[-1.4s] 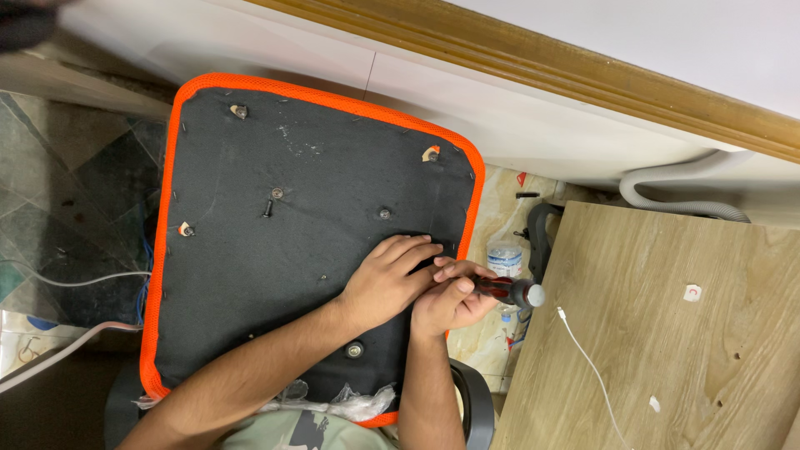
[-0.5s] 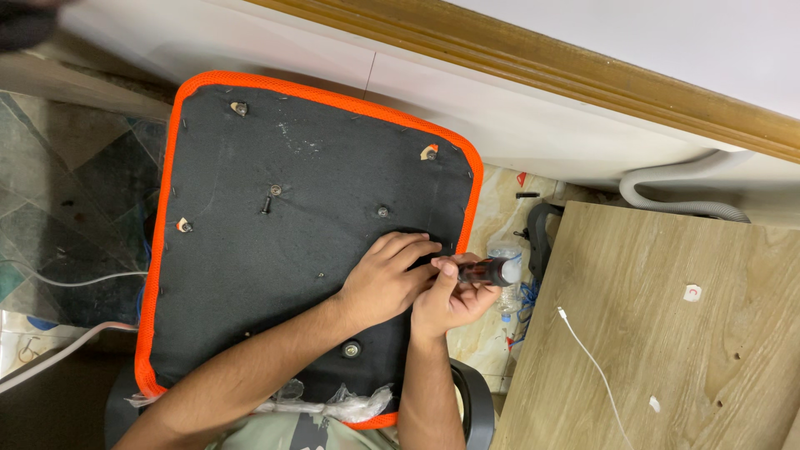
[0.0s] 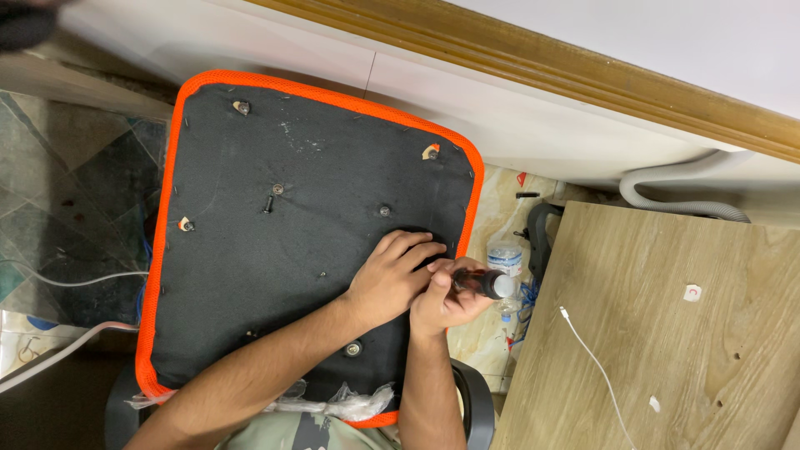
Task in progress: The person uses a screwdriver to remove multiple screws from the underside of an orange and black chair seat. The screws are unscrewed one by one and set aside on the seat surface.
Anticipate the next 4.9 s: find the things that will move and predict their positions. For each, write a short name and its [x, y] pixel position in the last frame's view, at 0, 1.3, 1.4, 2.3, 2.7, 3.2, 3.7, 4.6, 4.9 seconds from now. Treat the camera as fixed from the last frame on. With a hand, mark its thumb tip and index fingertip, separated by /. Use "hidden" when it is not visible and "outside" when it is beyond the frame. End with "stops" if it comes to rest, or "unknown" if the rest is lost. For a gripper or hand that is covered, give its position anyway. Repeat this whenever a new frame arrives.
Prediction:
red and black screwdriver: [480, 283] [478, 275] [476, 282] [478, 298] [475, 300] [475, 280] [477, 268] [471, 282] [466, 280]
right hand: [449, 279]/[474, 268] [451, 273]/[475, 267] [453, 282]/[471, 265] [457, 298]/[474, 274] [448, 291]/[475, 279] [453, 285]/[472, 270] [459, 275]/[468, 254] [446, 281]/[467, 268] [445, 279]/[461, 266]

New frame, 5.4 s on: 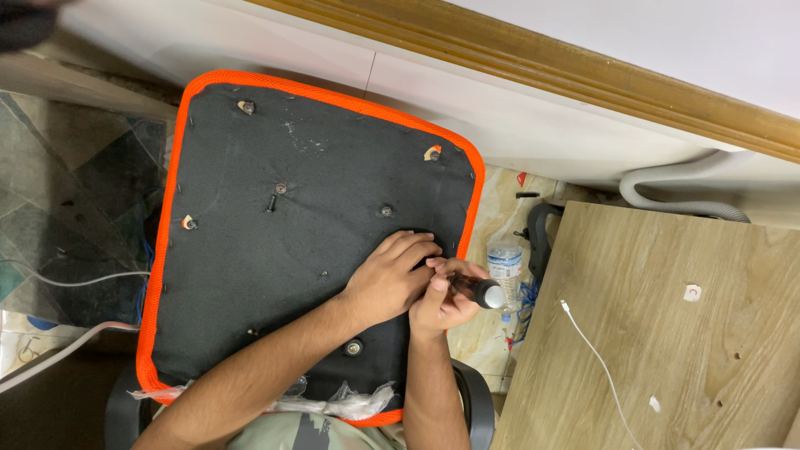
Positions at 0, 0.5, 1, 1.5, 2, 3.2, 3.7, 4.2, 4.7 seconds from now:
red and black screwdriver: [475, 289] [466, 276] [462, 290] [481, 296] [423, 276] [262, 215] [255, 165] [262, 202] [245, 243]
left hand: [429, 282]/[434, 268] [428, 281]/[436, 266] [428, 280]/[435, 264] [302, 204]/[296, 189] [271, 203]/[267, 184] [267, 198]/[262, 194] [270, 199]/[263, 197] [276, 202]/[270, 194] [276, 201]/[271, 193]
right hand: [444, 278]/[462, 263] [446, 283]/[460, 264] [435, 273]/[461, 270] [452, 284]/[471, 272] [387, 264]/[397, 240] [254, 202]/[253, 188] [242, 179]/[258, 165] [256, 193]/[263, 174] [252, 216]/[250, 188]

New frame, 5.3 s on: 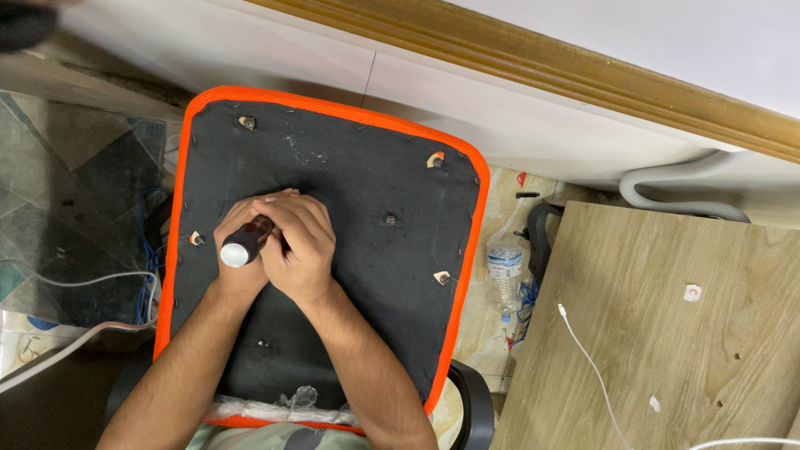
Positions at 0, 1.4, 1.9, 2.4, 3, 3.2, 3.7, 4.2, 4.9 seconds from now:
red and black screwdriver: [248, 240] [241, 215] [248, 218] [255, 212] [256, 211] [261, 208] [245, 224] [250, 215] [228, 217]
left hand: [292, 216]/[290, 205] [283, 209]/[279, 208] [286, 210]/[277, 197] [288, 208]/[283, 199] [290, 199]/[280, 198] [289, 204]/[283, 199] [283, 201]/[278, 195] [286, 205]/[276, 195] [283, 200]/[275, 192]
right hand: [269, 220]/[259, 205] [261, 214]/[254, 190] [258, 223]/[262, 191] [270, 217]/[271, 192] [265, 217]/[280, 191] [268, 216]/[278, 187] [260, 218]/[271, 195] [268, 214]/[269, 184] [268, 203]/[262, 190]

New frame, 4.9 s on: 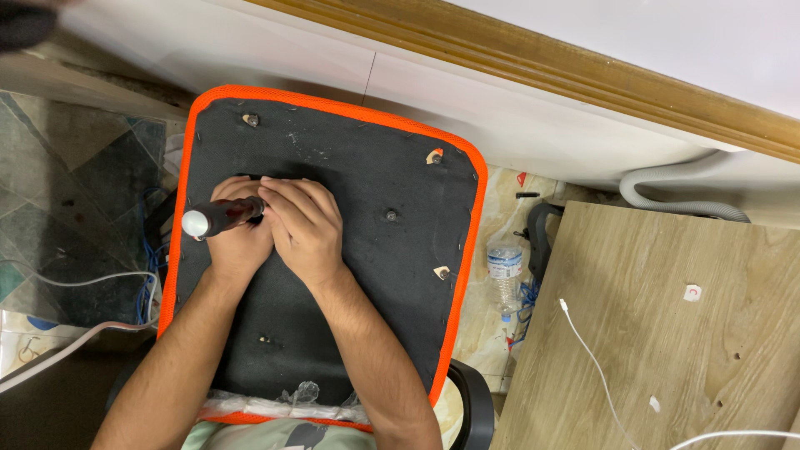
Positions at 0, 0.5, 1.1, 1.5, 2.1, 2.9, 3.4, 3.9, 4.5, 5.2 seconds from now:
red and black screwdriver: [228, 215] [247, 207] [242, 206] [256, 204] [239, 192] [253, 212] [253, 208] [278, 234] [233, 210] [279, 201]
left hand: [282, 198]/[275, 191] [284, 204]/[273, 169] [282, 190]/[279, 178] [283, 194]/[278, 179] [278, 197]/[276, 186] [282, 205]/[276, 189] [283, 201]/[279, 190] [292, 204]/[287, 191] stops
right hand: [268, 201]/[262, 188] [273, 199]/[267, 186] [269, 199]/[265, 186] [271, 197]/[267, 185] [271, 200]/[269, 185] [276, 202]/[264, 184] [279, 200]/[266, 178] [264, 198]/[268, 173] [276, 201]/[280, 193] [277, 198]/[280, 184]

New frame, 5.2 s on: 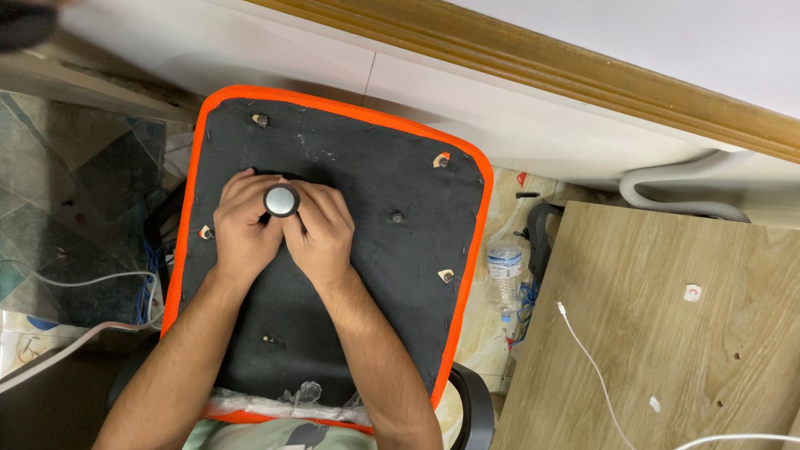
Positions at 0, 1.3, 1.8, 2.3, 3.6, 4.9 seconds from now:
red and black screwdriver: [281, 200] [285, 219] [308, 225] [285, 215] [308, 217] [277, 206]
left hand: [292, 195]/[290, 186] [298, 205]/[301, 196] [303, 202]/[301, 190] [309, 202]/[300, 192] [304, 206]/[303, 201] [297, 203]/[290, 198]
right hand: [280, 197]/[283, 183] [289, 203]/[287, 190] [290, 201]/[291, 183] [298, 202]/[293, 182] [300, 201]/[297, 182] [292, 204]/[291, 191]

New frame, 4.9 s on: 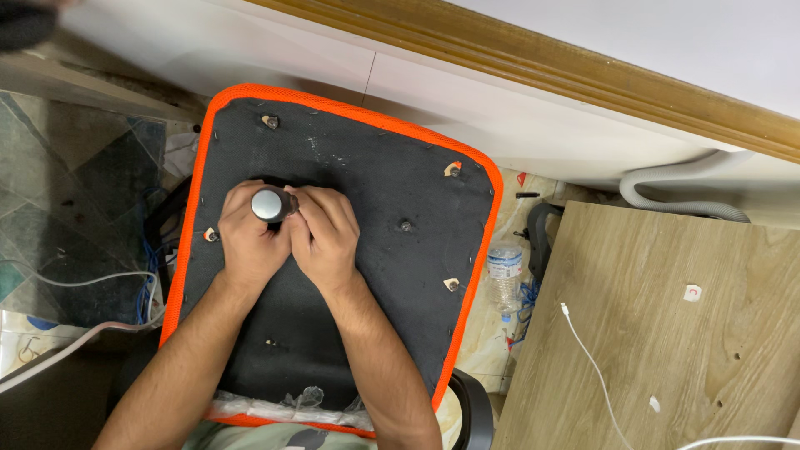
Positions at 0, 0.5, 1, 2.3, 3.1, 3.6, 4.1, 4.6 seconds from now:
red and black screwdriver: [275, 205] [283, 218] [288, 235] [373, 256] [475, 267] [455, 260] [435, 249] [438, 274]
black screw: hidden hidden hidden [295, 197] [307, 226] [314, 245] stops
left hand: [295, 202]/[288, 198] [301, 202]/[297, 200] [304, 207]/[302, 193] [297, 200]/[290, 194] [334, 235]/[317, 233] [409, 239]/[416, 224] [404, 233]/[404, 226] [407, 229]/[402, 234]
right hand: [290, 203]/[289, 190] [293, 202]/[291, 192] [289, 205]/[292, 190] [335, 214]/[335, 201] [469, 282]/[450, 233] [441, 278]/[434, 222] [401, 216]/[408, 215] [406, 202]/[398, 195]

